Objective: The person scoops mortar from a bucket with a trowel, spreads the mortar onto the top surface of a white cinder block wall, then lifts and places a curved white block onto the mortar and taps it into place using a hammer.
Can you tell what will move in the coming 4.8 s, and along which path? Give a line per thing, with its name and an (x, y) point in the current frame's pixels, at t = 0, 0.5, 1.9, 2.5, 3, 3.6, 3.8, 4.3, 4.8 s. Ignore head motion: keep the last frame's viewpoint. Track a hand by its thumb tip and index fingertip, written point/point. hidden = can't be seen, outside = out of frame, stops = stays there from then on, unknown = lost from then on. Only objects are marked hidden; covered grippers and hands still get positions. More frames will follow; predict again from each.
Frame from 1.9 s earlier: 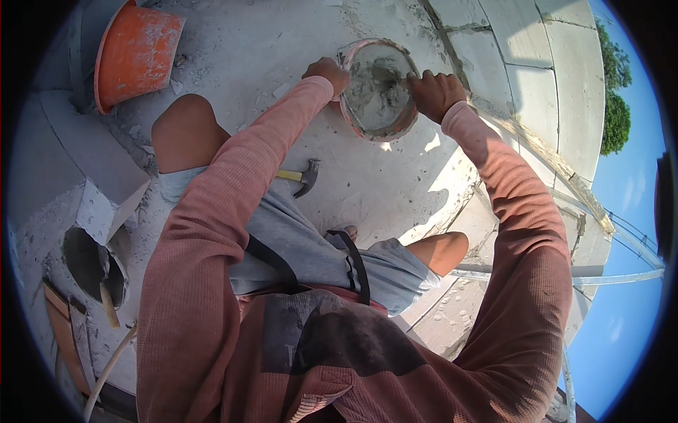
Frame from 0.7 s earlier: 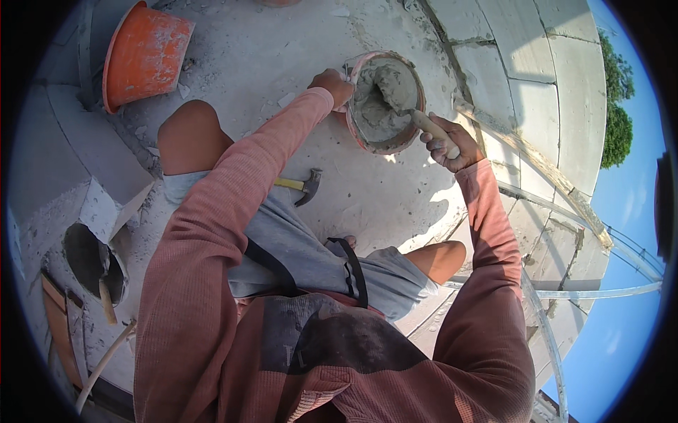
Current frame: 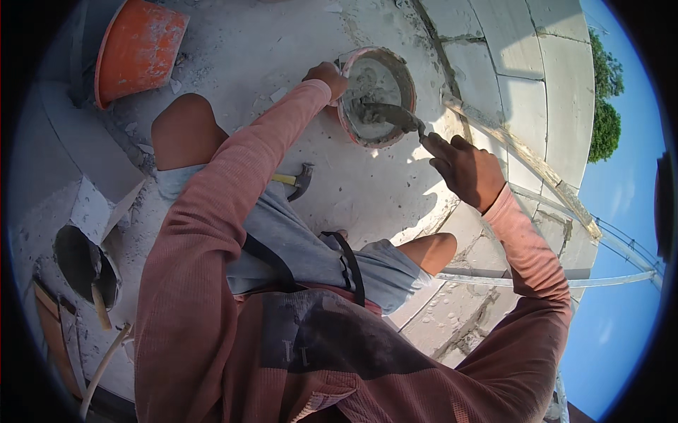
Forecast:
mortar trowel with wooden handle: (411, 126) (406, 106) (398, 123) (437, 103) (393, 105) (406, 128) (383, 126) (396, 110) (406, 100)
right hand: (435, 157)/(428, 134) (426, 113)/(433, 108) (414, 137)/(417, 126) (451, 112)/(460, 118) (402, 121)/(405, 117) (421, 130)/(427, 144) (390, 117)/(388, 130) (423, 116)/(402, 121) (411, 113)/(416, 116)

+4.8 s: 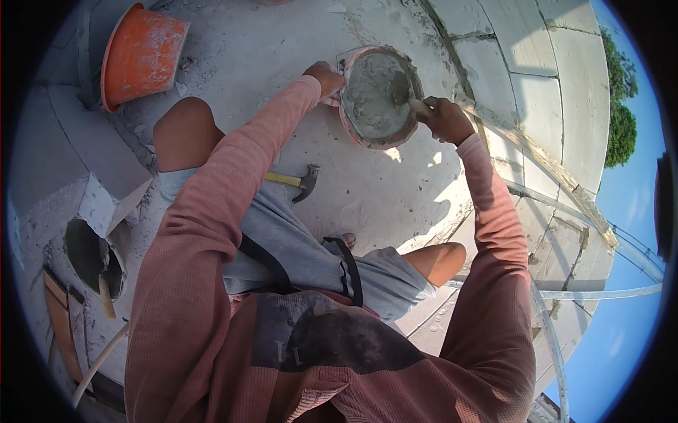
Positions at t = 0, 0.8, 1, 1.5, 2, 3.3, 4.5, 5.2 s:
mortar trowel with wooden handle: (409, 99) (384, 122) (402, 107) (389, 103) (394, 122) (384, 84) (435, 103) (403, 128)
right hand: (414, 112)/(420, 116) (398, 129)/(405, 125) (421, 116)/(429, 111) (397, 128)/(398, 126) (407, 127)/(416, 123) (401, 92)/(397, 88) (457, 118)/(464, 118) (425, 155)/(430, 139)

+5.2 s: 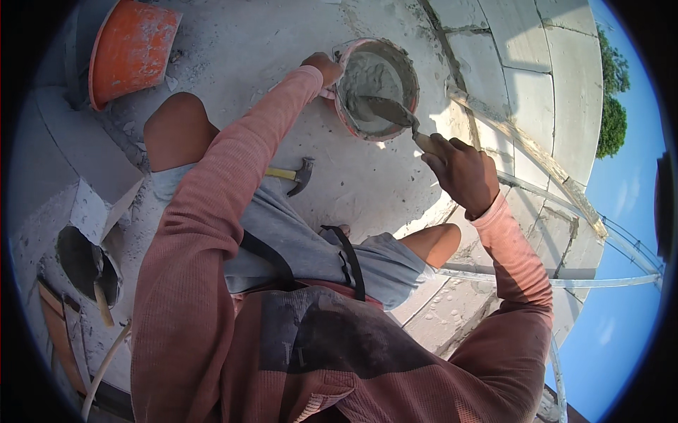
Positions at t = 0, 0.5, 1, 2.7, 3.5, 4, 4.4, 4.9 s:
mortar trowel with wooden handle: (408, 123) (414, 84) (420, 90) (402, 123) (388, 85) (403, 124) (407, 96) (403, 80)
right hand: (429, 150)/(434, 135) (440, 100)/(446, 94) (429, 89)/(438, 90) (427, 146)/(427, 129) (408, 99)/(404, 87) (430, 146)/(430, 127) (427, 107)/(434, 102) (420, 90)/(424, 90)

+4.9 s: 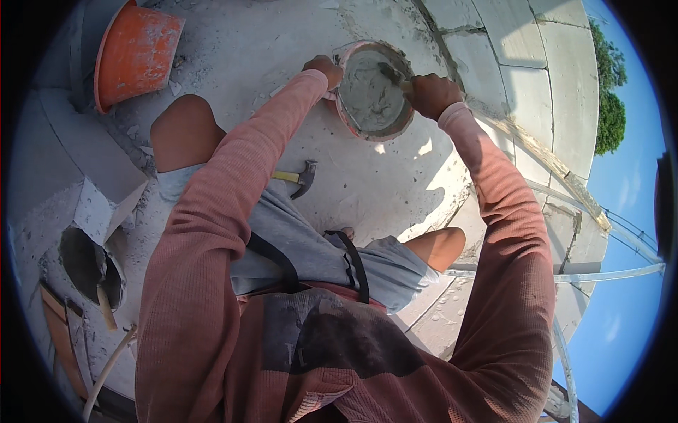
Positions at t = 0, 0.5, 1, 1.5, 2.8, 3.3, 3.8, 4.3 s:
mortar trowel with wooden handle: (400, 81) (405, 116) (394, 100) (416, 105) (409, 114) (385, 102) (389, 120) (415, 93)
right hand: (417, 90)/(422, 90) (429, 145)/(434, 131) (416, 106)/(422, 99) (425, 109)/(435, 112) (449, 118)/(432, 128) (404, 123)/(401, 113) (410, 133)/(408, 117) (440, 118)/(444, 101)

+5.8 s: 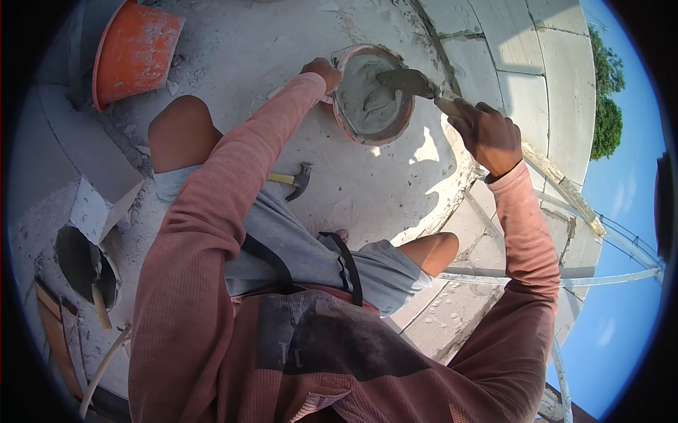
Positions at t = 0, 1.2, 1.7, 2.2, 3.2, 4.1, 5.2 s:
mortar trowel with wooden handle: (428, 91) (401, 117) (378, 118) (418, 138) (427, 105) (401, 117) (377, 112)
right hand: (451, 113)/(455, 98) (408, 115)/(427, 120) (400, 115)/(388, 127) (453, 148)/(438, 159) (470, 128)/(457, 106) (448, 130)/(428, 115) (404, 115)/(388, 119)

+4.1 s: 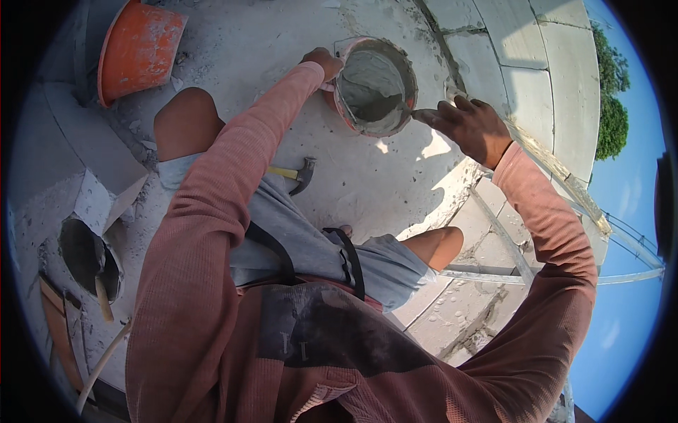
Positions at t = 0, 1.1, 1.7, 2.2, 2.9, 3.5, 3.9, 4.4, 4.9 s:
mortar trowel with wooden handle: (400, 110) (377, 106) (407, 107) (385, 117) (402, 86) (398, 121) (409, 109) (393, 165) (386, 133)
left hand: (341, 58)/(333, 60) (339, 58)/(332, 63) (335, 59)/(325, 62) (339, 57)/(333, 63) (334, 57)/(326, 60) (334, 63)/(324, 64) (336, 56)/(331, 60) (328, 61)/(321, 66) (326, 59)/(320, 64)
right hand: (448, 122)/(428, 108) (404, 109)/(388, 113) (437, 115)/(427, 118) (420, 142)/(408, 119) (428, 97)/(426, 83) (429, 149)/(422, 129) (421, 151)/(430, 136) (399, 208)/(406, 199) (394, 163)/(383, 171)

